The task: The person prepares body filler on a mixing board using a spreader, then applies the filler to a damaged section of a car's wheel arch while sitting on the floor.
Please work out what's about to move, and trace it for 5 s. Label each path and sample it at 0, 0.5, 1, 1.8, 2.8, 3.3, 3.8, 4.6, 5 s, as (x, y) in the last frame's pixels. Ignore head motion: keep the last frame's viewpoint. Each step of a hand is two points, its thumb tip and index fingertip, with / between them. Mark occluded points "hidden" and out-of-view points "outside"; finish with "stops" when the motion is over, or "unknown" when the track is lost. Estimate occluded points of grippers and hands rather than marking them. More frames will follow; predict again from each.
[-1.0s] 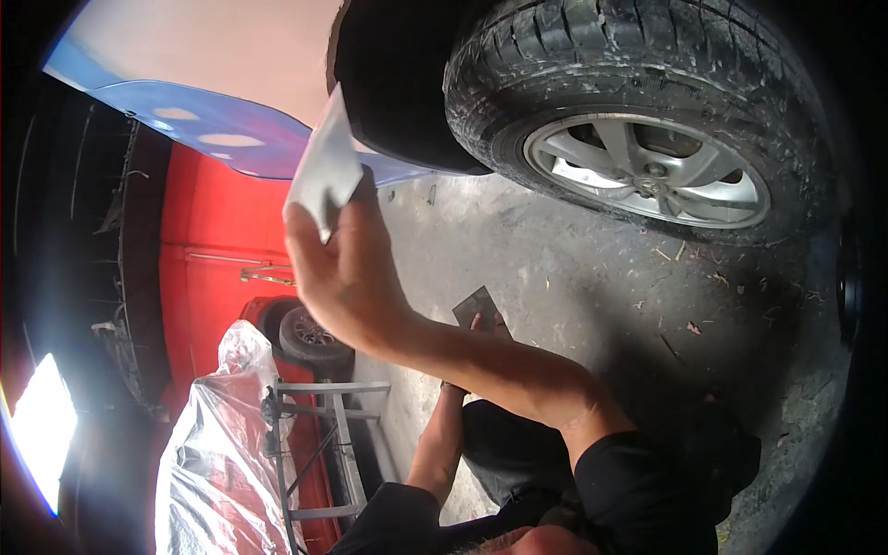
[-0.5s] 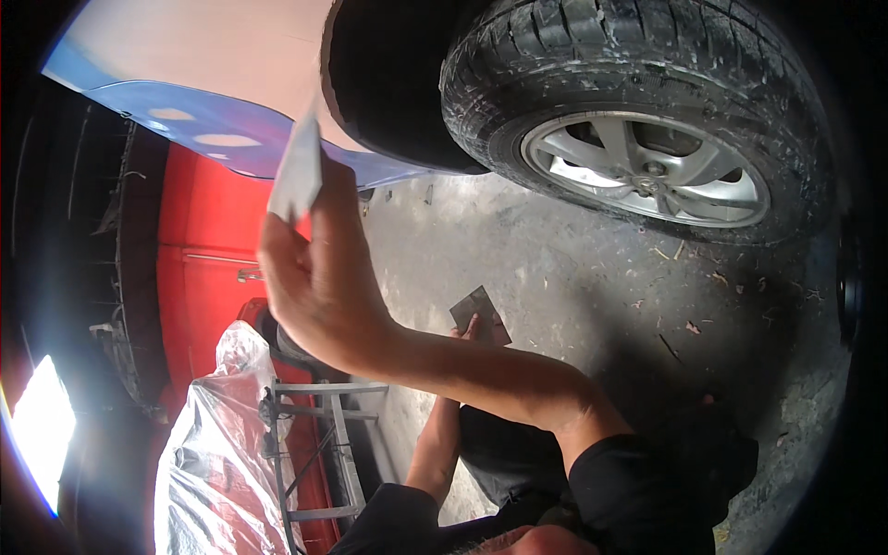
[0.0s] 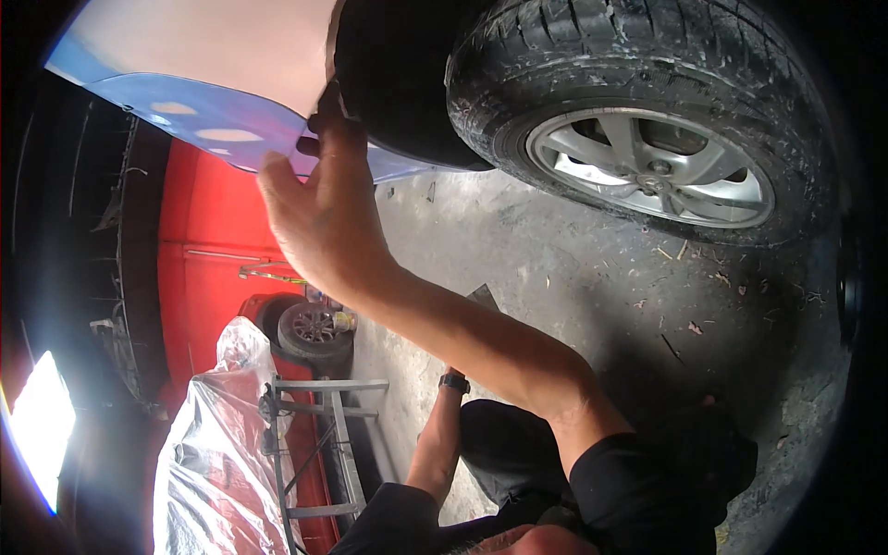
thin metal filler spreader: (311, 118) (388, 185) (443, 252) (399, 179) (348, 127) (338, 139) (301, 97) (264, 162) (466, 238)
square metal mixing plate with pink filler: (480, 305) (436, 296) (365, 281) (411, 303) (448, 307) (467, 309) (475, 313) (464, 317) (397, 301)
left hand: (480, 324)/(478, 310) (471, 328)/(459, 311) (351, 292)/(359, 277) (415, 305)/(412, 299) (466, 314)/(477, 313) (467, 314)/(477, 312) (475, 314)/(482, 311) (466, 329)/(449, 319) (374, 309)/(386, 299)
right hand: (272, 163)/(306, 99) (365, 244)/(360, 178) (464, 270)/(426, 258) (402, 204)/(401, 229) (343, 136)/(336, 162) (333, 160)/(327, 169) (250, 167)/(277, 100) (224, 242)/(277, 125) (487, 258)/(454, 225)

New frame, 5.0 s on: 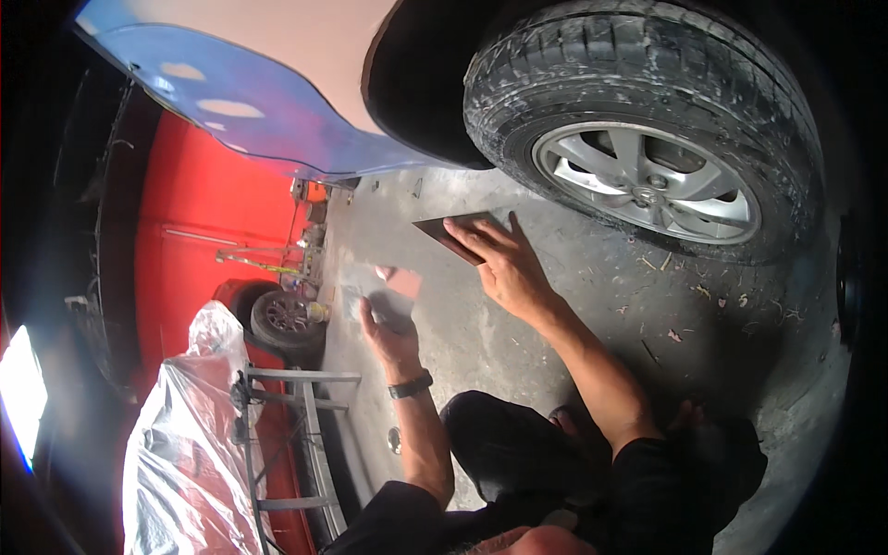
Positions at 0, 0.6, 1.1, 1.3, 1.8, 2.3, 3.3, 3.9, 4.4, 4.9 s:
thin metal filler spreader: (461, 236) (429, 244) (393, 161) (363, 117) (326, 123) (313, 92) (351, 66) (397, 218) (465, 273) (434, 299)
square metal mixing plate with pink filler: (382, 296) (349, 277) (389, 312) (404, 313) (437, 317) (440, 315) hidden (418, 314) (389, 299) (333, 321)
left hand: (358, 302)/(370, 293) (334, 289)/(341, 270) (381, 312)/(392, 299) (424, 317)/(426, 312) (435, 316)/(440, 315) (436, 316)/(441, 318) (439, 314)/(447, 321) (409, 312)/(420, 305) (376, 308)/(390, 294) (319, 330)/(332, 306)
right hand: (480, 256)/(450, 222) (437, 276)/(406, 258) (393, 196)/(404, 236) (349, 155)/(355, 112) (305, 179)/(330, 116) (264, 156)/(313, 68) (314, 90)/(330, 47) (435, 253)/(399, 209) (478, 287)/(446, 278) (445, 312)/(420, 303)

